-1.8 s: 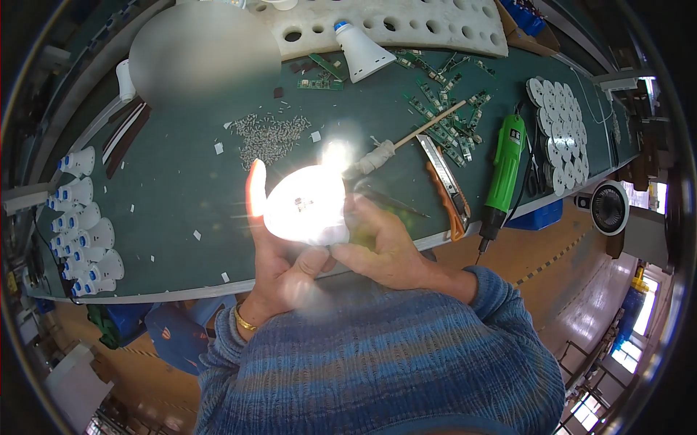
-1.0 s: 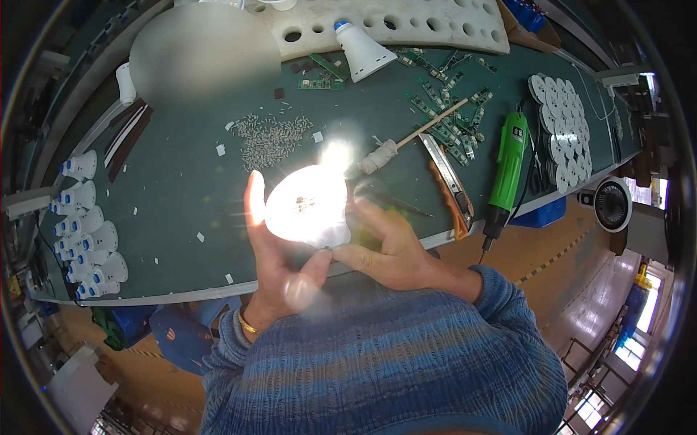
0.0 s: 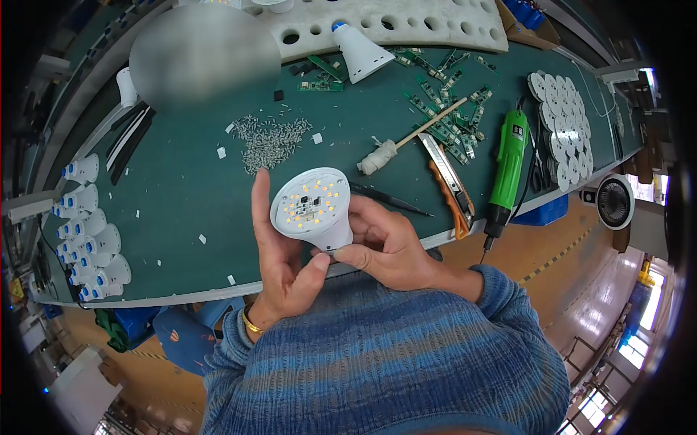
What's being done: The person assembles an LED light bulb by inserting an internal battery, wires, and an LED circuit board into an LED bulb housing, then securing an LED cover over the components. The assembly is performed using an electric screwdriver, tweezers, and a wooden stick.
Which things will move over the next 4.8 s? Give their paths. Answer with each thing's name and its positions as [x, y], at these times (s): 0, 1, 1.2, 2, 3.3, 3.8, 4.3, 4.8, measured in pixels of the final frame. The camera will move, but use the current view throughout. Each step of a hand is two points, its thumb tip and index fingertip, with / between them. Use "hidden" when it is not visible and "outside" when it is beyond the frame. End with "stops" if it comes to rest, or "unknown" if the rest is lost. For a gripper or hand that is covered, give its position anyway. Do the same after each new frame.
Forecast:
white LED bulb with exposed LED board: [316, 211] [316, 211] [315, 211] [316, 218] [320, 210] [321, 209] [313, 210] [281, 216]
left hand: [324, 255]/[255, 175] [332, 248]/[258, 168] [336, 257]/[260, 171] [346, 259]/[271, 166] [326, 245]/[291, 167] [325, 242]/[300, 178] [311, 231]/[302, 177] [258, 235]/[281, 194]
right hand: [339, 255]/[327, 198] [335, 254]/[325, 198] [334, 259]/[324, 200] [337, 259]/[321, 225] [343, 249]/[324, 202] [338, 243]/[322, 205] [349, 243]/[339, 211] [417, 130]/[424, 129]

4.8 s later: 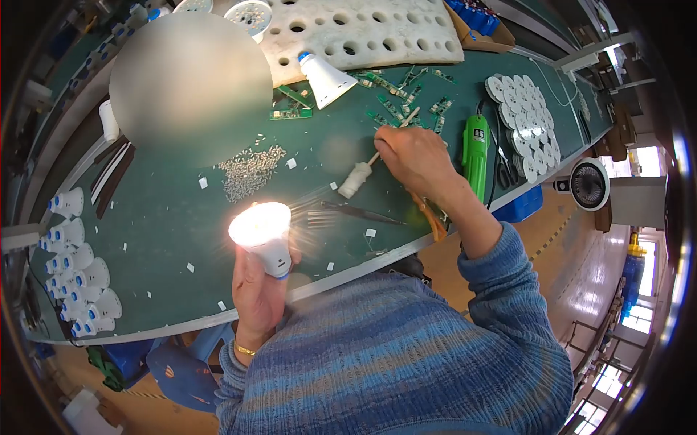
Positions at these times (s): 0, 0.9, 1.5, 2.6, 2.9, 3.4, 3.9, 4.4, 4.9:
white LED bulb with exposed LED board: [265, 236] [273, 238] [290, 241] [297, 247] stops
wooden stick with cloth-wrapped end: [381, 152] [414, 141] [332, 265] [331, 274] stops
left hand: [245, 255]/[263, 216] [242, 240]/[266, 205] [319, 286]/[266, 209] [326, 283]/[281, 206] [325, 281]/[272, 211] [336, 284]/[276, 205] [330, 283]/[290, 214] [333, 288]/[275, 208] [328, 284]/[280, 210]
right hand: [382, 146]/[389, 144] [417, 149]/[405, 163] [328, 273]/[333, 270] [330, 279]/[327, 277] [333, 279]/[325, 276] stops

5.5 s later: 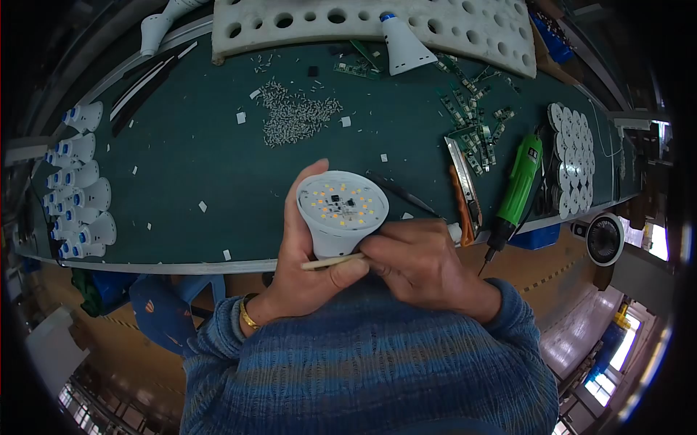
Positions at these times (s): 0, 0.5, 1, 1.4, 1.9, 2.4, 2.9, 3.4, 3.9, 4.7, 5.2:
white LED bulb with exposed LED board: [341, 214] [345, 209] [331, 190] [337, 190] [337, 190] [333, 192] [332, 194] [344, 191] [347, 192] [352, 196] [344, 200]
wooden stick with cloth-wrapped end: [368, 253] [395, 230] [403, 216] [411, 215] [411, 216] [409, 218] [408, 221] [410, 217] [410, 217] [408, 221] [401, 222]
left hand: [367, 266]/[317, 167] [330, 225]/[330, 157] [316, 212]/[307, 141] [325, 224]/[301, 143] [328, 223]/[301, 144] [331, 228]/[294, 147] [328, 234]/[313, 160] [341, 230]/[317, 149] [340, 226]/[325, 152] [345, 234]/[327, 162] [333, 237]/[324, 152]
right hand: [373, 259]/[372, 257] [377, 237]/[377, 238] [352, 234]/[351, 201] [357, 236]/[345, 198] [358, 237]/[346, 191] [355, 236]/[346, 197] [354, 248]/[344, 196] [352, 243]/[344, 201] [351, 234]/[344, 181] [351, 236]/[345, 191] [346, 246]/[335, 204]

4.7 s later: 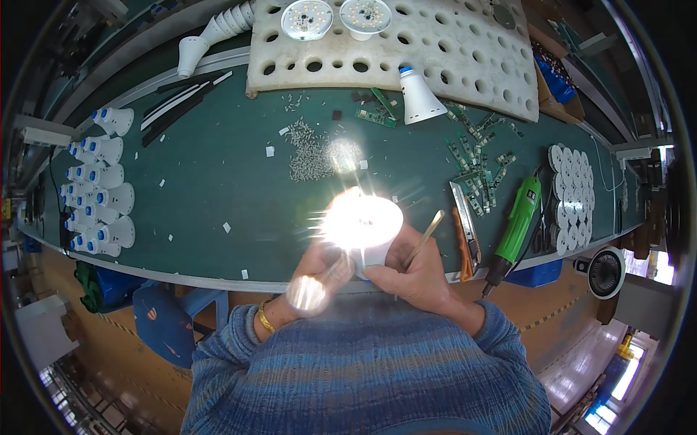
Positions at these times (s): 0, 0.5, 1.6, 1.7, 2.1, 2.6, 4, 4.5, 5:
right hand: [362, 265]/[360, 227] [358, 272]/[351, 237] [362, 270]/[364, 225] [359, 270]/[357, 231] [365, 277]/[357, 233] [363, 280]/[357, 248] [367, 277]/[364, 227] [366, 280]/[361, 244] [366, 277]/[359, 237]

